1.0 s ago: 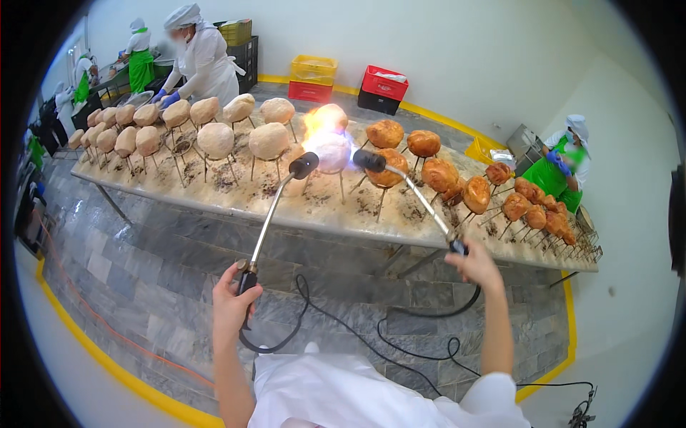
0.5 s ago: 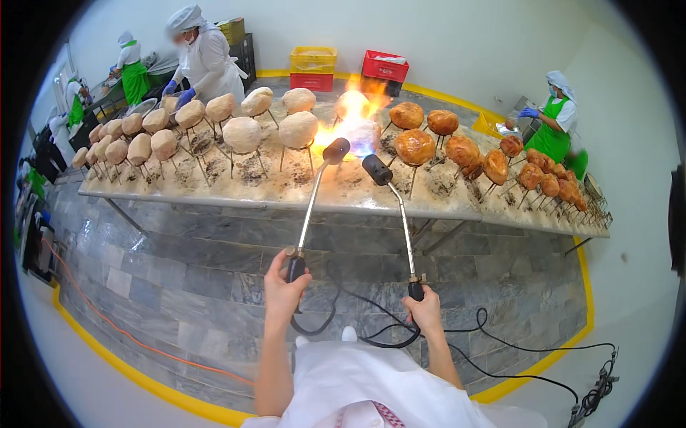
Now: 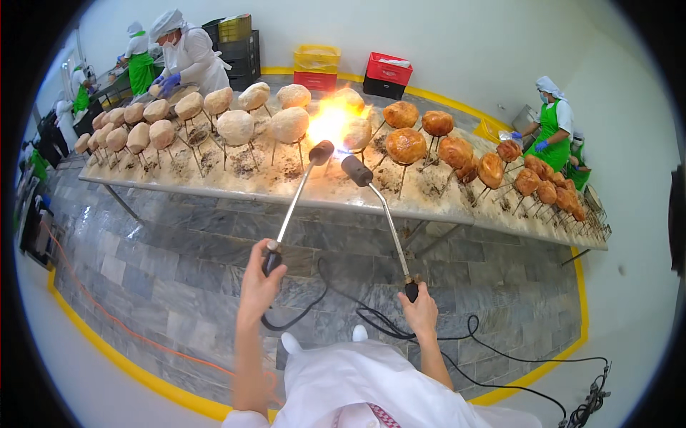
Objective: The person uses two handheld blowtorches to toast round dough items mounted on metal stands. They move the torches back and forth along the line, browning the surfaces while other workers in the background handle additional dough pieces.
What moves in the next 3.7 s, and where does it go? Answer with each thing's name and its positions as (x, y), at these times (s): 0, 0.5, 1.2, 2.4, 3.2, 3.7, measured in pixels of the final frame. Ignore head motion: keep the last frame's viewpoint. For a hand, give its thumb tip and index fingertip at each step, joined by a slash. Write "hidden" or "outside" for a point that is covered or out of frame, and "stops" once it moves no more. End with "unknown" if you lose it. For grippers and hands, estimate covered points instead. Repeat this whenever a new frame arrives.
blowtorch with black handle and hose: (293, 205) (319, 188) (342, 169) (362, 158) (292, 123) (274, 174)
blowtorch with black handle and hose: (391, 225) (412, 217) (413, 195) (410, 228) (439, 134) (436, 127)
left hand: (283, 268)/(270, 242) (303, 244)/(289, 217) (334, 214)/(322, 186) (341, 208)/(327, 167) (268, 147)/(265, 132) (253, 219)/(245, 193)
right hand: (401, 295)/(418, 282) (424, 279)/(430, 272) (424, 249)/(429, 239) (413, 289)/(416, 286) (475, 174)/(483, 167) (482, 161)/(488, 151)

